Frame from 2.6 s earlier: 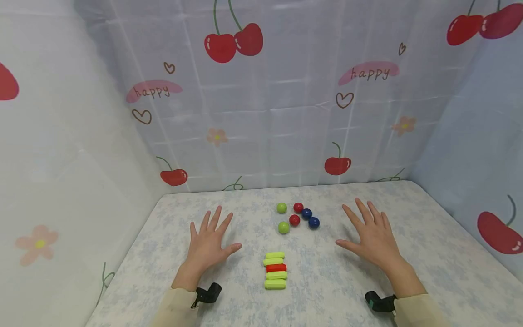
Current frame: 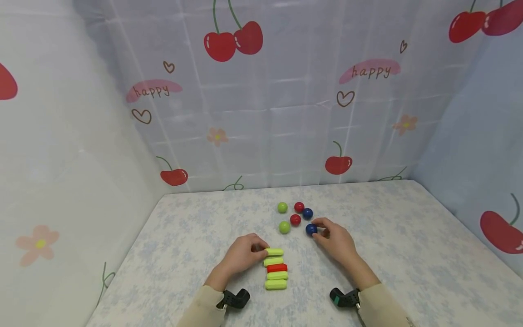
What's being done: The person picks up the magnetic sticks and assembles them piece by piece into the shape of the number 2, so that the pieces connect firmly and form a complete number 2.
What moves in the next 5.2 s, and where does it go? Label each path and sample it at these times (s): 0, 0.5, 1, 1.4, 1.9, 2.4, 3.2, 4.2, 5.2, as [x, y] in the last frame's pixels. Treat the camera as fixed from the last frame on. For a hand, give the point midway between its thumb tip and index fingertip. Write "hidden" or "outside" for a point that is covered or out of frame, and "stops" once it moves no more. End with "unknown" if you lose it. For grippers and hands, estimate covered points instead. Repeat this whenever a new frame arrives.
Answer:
yellow-green magnetic stick: [275, 252] [277, 242] [286, 238] [287, 239] [288, 240] [288, 239] [292, 238] stops
blue magnetic ball: [311, 230] [309, 233] [305, 235] [303, 237] [302, 237] [303, 237] [307, 236] stops
green magnetic ball: [284, 227] [284, 227] [284, 227] [284, 227] [284, 227] [284, 227] [284, 227] [282, 229] [277, 239]
left hand: [271, 252] [274, 242] [283, 238] [284, 239] [284, 239] [284, 239] [277, 225] [287, 229] [281, 238]
right hand: [315, 229] [312, 232] [308, 235] [306, 237] [305, 237] [303, 238] [307, 235] stops

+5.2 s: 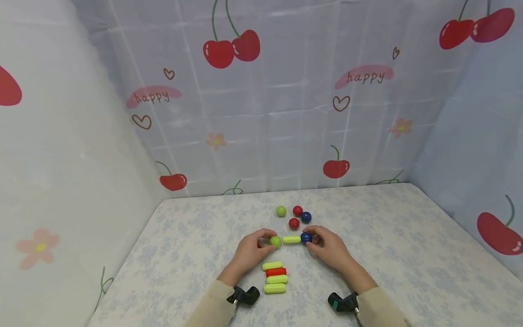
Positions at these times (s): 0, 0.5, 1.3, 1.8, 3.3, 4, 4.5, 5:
yellow-green magnetic stick: [292, 240] [291, 241] [288, 239] [283, 236] stops
blue magnetic ball: [306, 238] [304, 238] [303, 237] [297, 235] stops
yellow-green magnetic stick: [272, 265] [272, 265] [272, 265] [272, 265] [273, 264] [283, 249] [306, 239] [307, 239]
right hand: [307, 237] [305, 237] [304, 237] [297, 238] [280, 261] [290, 248] [313, 243] [312, 244]

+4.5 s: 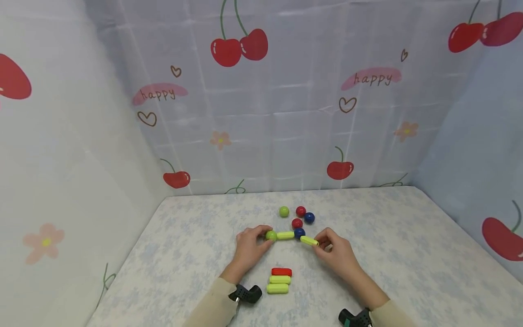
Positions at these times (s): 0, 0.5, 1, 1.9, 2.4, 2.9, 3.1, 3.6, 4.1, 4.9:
yellow-green magnetic stick: [309, 241] [310, 240] [305, 245] stops
right hand: [316, 245] [316, 245] [308, 248] [307, 250] [306, 251] [307, 251] [309, 248] [316, 228] [311, 217] [314, 223]

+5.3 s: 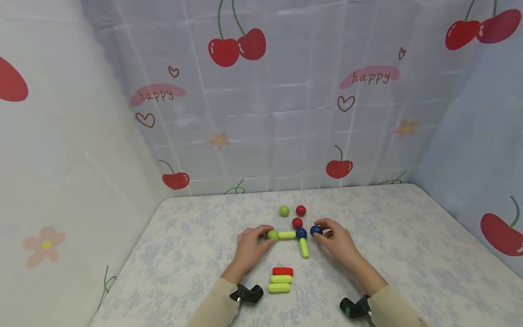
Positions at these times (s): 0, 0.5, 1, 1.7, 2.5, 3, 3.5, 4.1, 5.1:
blue magnetic ball: [316, 231] [312, 250] [309, 259] stops
left hand: [277, 234] [277, 234] [277, 234] [277, 234] [293, 230] [297, 233] [297, 231] [290, 224] [286, 264]
right hand: [316, 229] [312, 248] [309, 259] stops

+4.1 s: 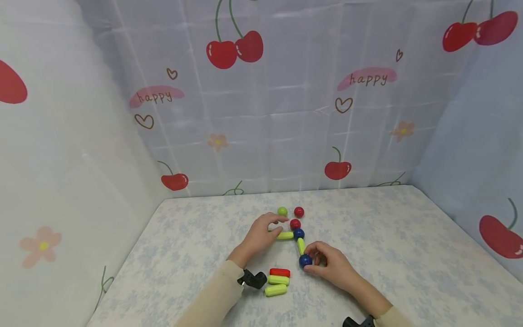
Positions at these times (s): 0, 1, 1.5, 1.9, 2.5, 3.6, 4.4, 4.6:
red magnetic stick: [279, 272] [279, 272] [281, 271] [279, 270] [281, 263] [289, 261] stops
left hand: [288, 225] [283, 266] [281, 269] [280, 271] [281, 264] [287, 261] [285, 255] [284, 254]

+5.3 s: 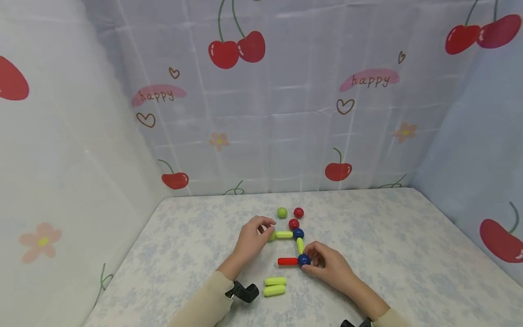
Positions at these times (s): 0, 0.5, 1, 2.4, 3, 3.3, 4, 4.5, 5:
red magnetic ball: [293, 223] [293, 223] [294, 224] [289, 220] [276, 227] [273, 243] [272, 256] stops
left hand: [278, 227] [288, 219] [297, 221] [292, 218] [278, 225] [275, 240] [275, 254] [276, 258] [277, 259]

